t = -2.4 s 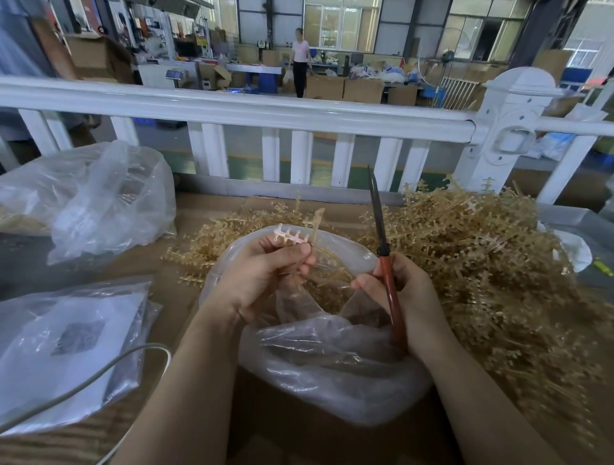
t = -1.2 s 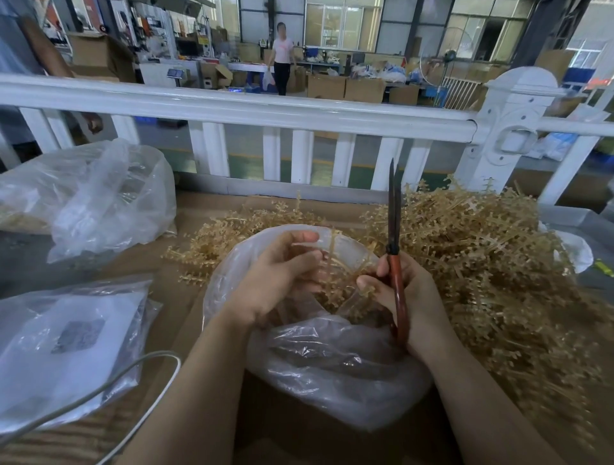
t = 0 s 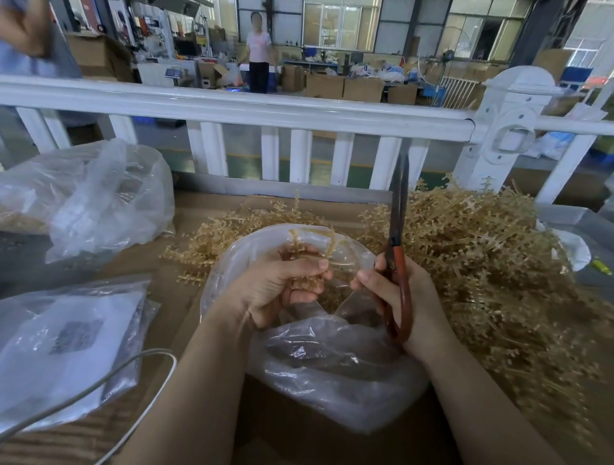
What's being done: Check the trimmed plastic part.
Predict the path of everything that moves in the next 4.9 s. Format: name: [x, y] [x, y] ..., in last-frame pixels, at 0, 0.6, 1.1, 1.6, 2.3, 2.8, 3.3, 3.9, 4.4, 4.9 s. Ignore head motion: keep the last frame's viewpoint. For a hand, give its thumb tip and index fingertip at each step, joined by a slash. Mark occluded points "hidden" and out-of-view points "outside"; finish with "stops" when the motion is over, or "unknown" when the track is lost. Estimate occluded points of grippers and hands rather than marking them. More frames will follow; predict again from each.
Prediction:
red-handled scissors: [396, 245] [385, 250] [385, 249] [379, 249] [371, 252] [388, 249] [395, 246] [391, 248] [400, 247] [400, 248]
golden plastic leaf sprig: [319, 257] [332, 267] [303, 201] [330, 248] [336, 253] [342, 252] [346, 249] [344, 252] [349, 248] [349, 248]
left hand: [329, 268]/[326, 255] [353, 275]/[351, 264] [300, 226]/[313, 224] [324, 245]/[326, 253] [339, 257]/[333, 261] [340, 254]/[347, 267] [342, 254]/[348, 270] [345, 262]/[350, 278] [349, 269]/[353, 265] [347, 271]/[353, 267]
right hand: [360, 271]/[373, 268] [351, 279]/[360, 272] [349, 276]/[364, 272] [348, 273]/[357, 270] [337, 281]/[353, 266] [351, 277]/[368, 272] [351, 270]/[369, 266] [352, 278]/[371, 273] [351, 279]/[377, 273] [353, 278]/[378, 271]

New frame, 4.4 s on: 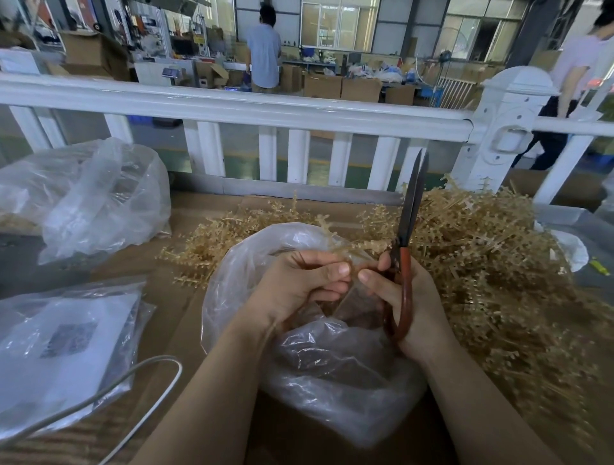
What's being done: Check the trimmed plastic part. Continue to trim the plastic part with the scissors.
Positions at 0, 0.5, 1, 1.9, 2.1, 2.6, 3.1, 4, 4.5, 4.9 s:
red-handled scissors: [401, 246] [402, 247] [406, 246] [404, 245] [400, 246] [371, 260] [372, 258] [363, 257] [344, 266] [343, 268]
golden plastic leaf sprig: [349, 247] [350, 248] [352, 247] [353, 239] [326, 244] [329, 247] [331, 247] [327, 235] [315, 218] [315, 221]
left hand: [349, 269]/[354, 265] [348, 271]/[354, 267] [349, 269]/[356, 266] [317, 236]/[318, 237] [301, 240]/[303, 242] [317, 258]/[312, 249] [323, 271]/[317, 262] [321, 250]/[325, 232] [309, 241]/[305, 212] [307, 242]/[298, 205]
right hand: [352, 279]/[378, 273] [354, 278]/[379, 271] [362, 279]/[382, 270] [361, 278]/[380, 271] [363, 269]/[376, 270] [337, 281]/[347, 271] [339, 276]/[343, 267] [337, 279]/[353, 279] [316, 290]/[341, 271] [320, 293]/[342, 272]

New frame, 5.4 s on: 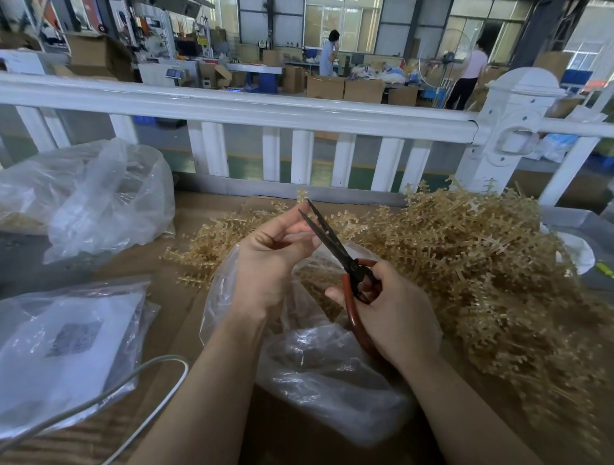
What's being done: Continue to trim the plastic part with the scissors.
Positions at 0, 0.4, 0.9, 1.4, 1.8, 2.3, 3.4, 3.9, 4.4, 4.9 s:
golden plastic leaf sprig: [326, 222] [325, 224] [326, 223] [326, 223] [328, 223] [331, 228] [317, 233] [321, 226] stops
left hand: [320, 243]/[312, 205] [320, 246]/[311, 205] [317, 245]/[309, 207] [317, 246]/[309, 207] [317, 247]/[309, 208] [321, 252]/[311, 206] [296, 231]/[305, 222] [300, 229]/[291, 210] [308, 233]/[294, 201] [317, 240]/[301, 208]
right hand: [324, 293]/[360, 289] [330, 294]/[356, 288] [330, 294]/[361, 282] [328, 293]/[364, 289] [328, 294]/[363, 286] [334, 292]/[370, 282] [331, 293]/[370, 289] [335, 294]/[368, 284] [334, 292]/[367, 278] [334, 291]/[371, 283]

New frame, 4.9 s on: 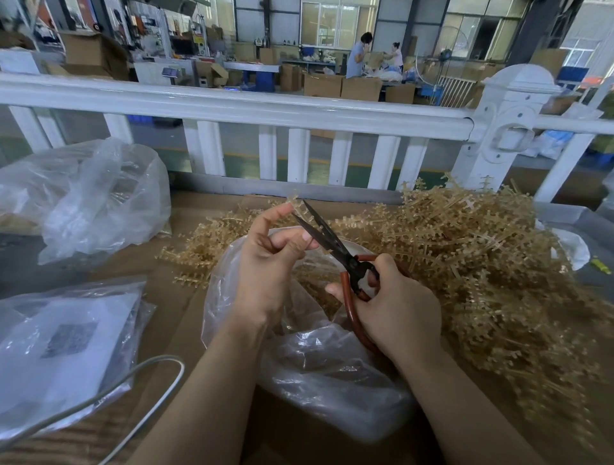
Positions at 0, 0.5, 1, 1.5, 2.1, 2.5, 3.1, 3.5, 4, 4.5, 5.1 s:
golden plastic leaf sprig: [321, 222] [321, 223] [318, 226] [315, 229] [307, 225] [312, 229] [328, 241] stops
left hand: [312, 238]/[296, 207] [311, 235]/[295, 206] [302, 233]/[309, 227] [296, 230]/[305, 232] [300, 231]/[308, 239] [304, 235]/[310, 240] [311, 245]/[324, 241] [318, 252]/[324, 250] stops

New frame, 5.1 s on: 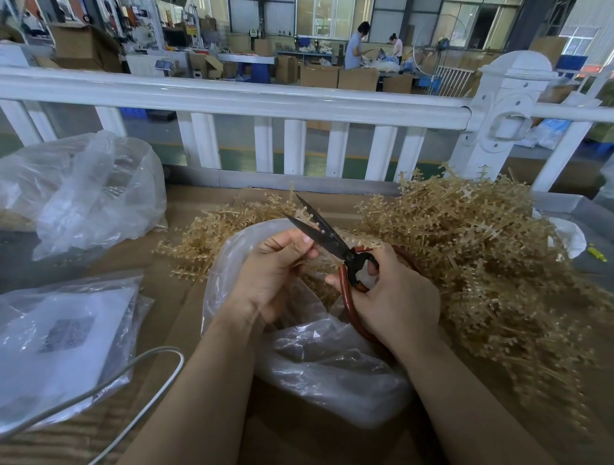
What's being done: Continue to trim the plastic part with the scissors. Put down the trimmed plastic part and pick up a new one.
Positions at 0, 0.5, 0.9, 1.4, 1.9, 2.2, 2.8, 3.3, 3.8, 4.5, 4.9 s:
red-handled scissors: [351, 258] [351, 258] [350, 259] [348, 260] [351, 261] [351, 261] [348, 263] [347, 261] [357, 265] [400, 241] [401, 242]
golden plastic leaf sprig: [323, 233] [324, 234] [321, 235] [321, 236] [335, 242] [334, 242] [337, 248] [337, 248] [320, 254] [337, 257] [341, 256]
left hand: [314, 241]/[320, 240] [313, 240]/[316, 242] [302, 230]/[306, 234] [304, 231]/[306, 233] [310, 244]/[319, 242] [308, 240]/[316, 240] [309, 238]/[317, 239] [308, 237]/[318, 239] [275, 226]/[284, 224] [321, 246]/[312, 230] [337, 268]/[337, 251]
right hand: [326, 272]/[371, 275] [332, 275]/[367, 272] [328, 273]/[369, 275] [328, 274]/[367, 277] [331, 277]/[366, 274] [331, 277]/[365, 274] [329, 279]/[364, 273] [325, 281]/[364, 276] [329, 285]/[352, 274] [359, 258]/[382, 262] [359, 259]/[382, 263]

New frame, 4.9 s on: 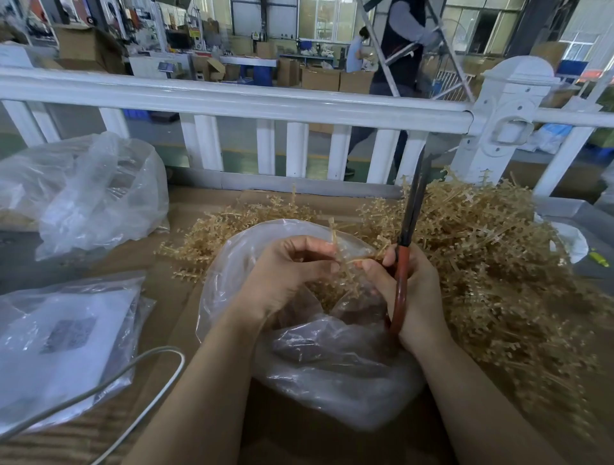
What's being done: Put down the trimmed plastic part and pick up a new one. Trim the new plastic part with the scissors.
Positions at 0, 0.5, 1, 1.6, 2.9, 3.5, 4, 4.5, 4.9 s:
red-handled scissors: [403, 245] [409, 240] [410, 240] [405, 242] [402, 242] [388, 244] [379, 245] [376, 247] [373, 248]
golden plastic leaf sprig: [343, 259] [345, 268] [346, 257] [350, 253] [310, 227] [319, 237] [317, 233] [318, 235] [310, 229]
left hand: [339, 271]/[339, 254] [339, 253]/[343, 257] [331, 248]/[342, 255] [357, 279]/[347, 258] [318, 238]/[334, 237] [347, 275]/[345, 265] [345, 263]/[342, 256] [342, 255]/[347, 270] [336, 258]/[341, 265]
right hand: [361, 262]/[384, 266] [378, 249]/[365, 257] [358, 265]/[371, 266] [352, 270]/[382, 262] [371, 249]/[369, 257] [346, 270]/[364, 257] [341, 271]/[357, 258] [339, 274]/[355, 255] [330, 275]/[354, 262]

